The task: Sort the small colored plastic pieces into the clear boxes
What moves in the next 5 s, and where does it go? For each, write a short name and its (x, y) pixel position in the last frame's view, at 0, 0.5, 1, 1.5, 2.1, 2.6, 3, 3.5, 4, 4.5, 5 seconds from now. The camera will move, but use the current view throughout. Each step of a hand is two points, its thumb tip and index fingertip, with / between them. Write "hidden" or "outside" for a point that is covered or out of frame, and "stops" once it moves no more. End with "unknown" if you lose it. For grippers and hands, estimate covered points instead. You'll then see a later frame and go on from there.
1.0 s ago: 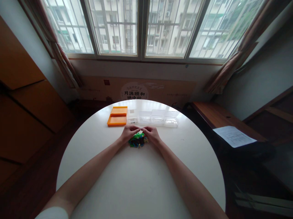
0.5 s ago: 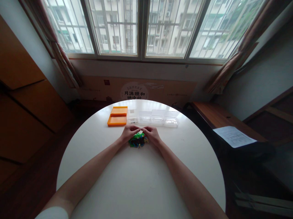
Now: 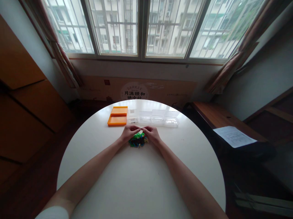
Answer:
small dark plastic piece: hidden hidden hidden hidden hidden hidden hidden (152, 122) (144, 125) (141, 128) (141, 127)
left hand: (141, 130)/(140, 130) (141, 130)/(140, 130) (141, 130)/(140, 130) (141, 130)/(140, 130) (141, 130)/(140, 130) (141, 130)/(140, 129) (141, 130)/(140, 129) (141, 129)/(140, 130) (127, 118)/(141, 122) stops
right hand: (142, 128)/(141, 130) (142, 128)/(141, 130) (142, 129)/(141, 130) (142, 129)/(141, 130) (142, 129)/(141, 130) (143, 128)/(142, 130) (142, 129)/(141, 130) (152, 121)/(153, 123) (145, 124)/(145, 126) (141, 126)/(141, 128) (140, 126)/(141, 128)

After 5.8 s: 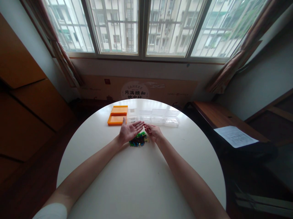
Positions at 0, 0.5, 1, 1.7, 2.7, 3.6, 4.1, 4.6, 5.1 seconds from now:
small dark plastic piece: (144, 125) (144, 125) (144, 125) (146, 123) (148, 118) stops
small yellowish plastic piece: hidden hidden hidden hidden hidden hidden (145, 134) (149, 128) (144, 123)
left hand: (127, 118)/(141, 121) (127, 118)/(141, 120) (128, 118)/(141, 121) (126, 117)/(138, 119) (129, 119)/(130, 125) (133, 122)/(133, 122) (133, 122)/(133, 122) (135, 123)/(137, 123) (130, 119)/(138, 122)
right hand: (144, 123)/(146, 124) (144, 124)/(145, 124) (144, 124)/(145, 124) (147, 123)/(147, 123) (152, 124)/(152, 125) (147, 134)/(145, 134) (146, 134)/(144, 134) (149, 128)/(148, 129) (144, 123)/(143, 124)

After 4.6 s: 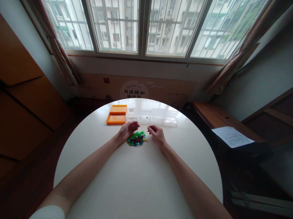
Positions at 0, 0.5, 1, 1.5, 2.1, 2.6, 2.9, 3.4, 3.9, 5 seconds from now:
small yellowish plastic piece: (148, 128) (143, 123) (140, 123) (141, 123) (142, 122) (139, 123) (139, 124) (140, 122) stops
left hand: (134, 123)/(136, 122) (129, 118)/(137, 121) (127, 118)/(138, 122) (128, 118)/(139, 123) (123, 117)/(134, 119) (125, 118)/(136, 121) (125, 118)/(136, 121) (128, 119)/(137, 121) (132, 121)/(140, 123) (125, 122)/(126, 121)
right hand: (148, 128)/(147, 128) (143, 123)/(142, 123) (141, 123)/(141, 124) (141, 123)/(141, 123) (143, 122)/(141, 123) (141, 124)/(139, 123) (141, 125)/(138, 124) (141, 124)/(139, 122) (140, 125)/(139, 124) (142, 123)/(141, 124)

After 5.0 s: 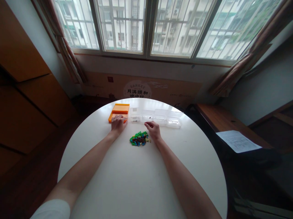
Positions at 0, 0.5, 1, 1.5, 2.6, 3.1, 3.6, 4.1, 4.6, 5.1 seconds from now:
small clear box with label: (135, 115) (135, 114) (136, 114) (133, 111) stops
left hand: (127, 121)/(128, 120) (135, 126)/(137, 121) (134, 125)/(134, 118) (135, 124)/(133, 116) (131, 117)/(141, 124) (131, 118)/(142, 126) (130, 117)/(140, 123) stops

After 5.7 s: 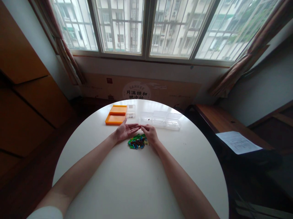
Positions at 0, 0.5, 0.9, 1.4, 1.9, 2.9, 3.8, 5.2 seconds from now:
small yellowish plastic piece: (140, 126) (140, 126) (140, 126) (138, 125) (129, 114) hidden hidden hidden
small green plastic piece: hidden hidden hidden hidden hidden hidden (144, 134) (132, 128)
left hand: (127, 119)/(138, 124) (127, 119)/(138, 124) (127, 119)/(138, 124) (126, 119)/(137, 122) (120, 108)/(128, 110) (133, 133)/(128, 138) (134, 133)/(129, 138) (133, 131)/(134, 129)
right hand: (142, 127)/(139, 125) (142, 127)/(139, 125) (142, 127)/(139, 126) (143, 126)/(140, 125) (143, 126)/(141, 126) (143, 127)/(141, 127) (144, 134)/(143, 134) (133, 126)/(132, 126)

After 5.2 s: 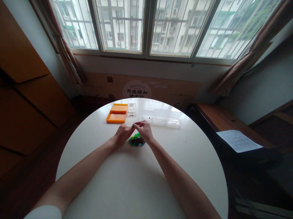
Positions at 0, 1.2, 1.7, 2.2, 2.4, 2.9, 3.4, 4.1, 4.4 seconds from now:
left hand: (135, 129)/(135, 128) (133, 131)/(140, 127) (133, 131)/(139, 128) (135, 131)/(137, 130) (135, 131)/(137, 130) (134, 131)/(137, 130) (135, 131)/(136, 130) (134, 132)/(132, 134) (134, 131)/(132, 134)
right hand: (134, 124)/(133, 124) (145, 125)/(143, 125) (144, 125)/(143, 126) (144, 126)/(142, 126) (144, 126)/(142, 126) (144, 126)/(142, 126) (139, 127)/(137, 125) (135, 130)/(134, 128) (135, 130)/(134, 128)

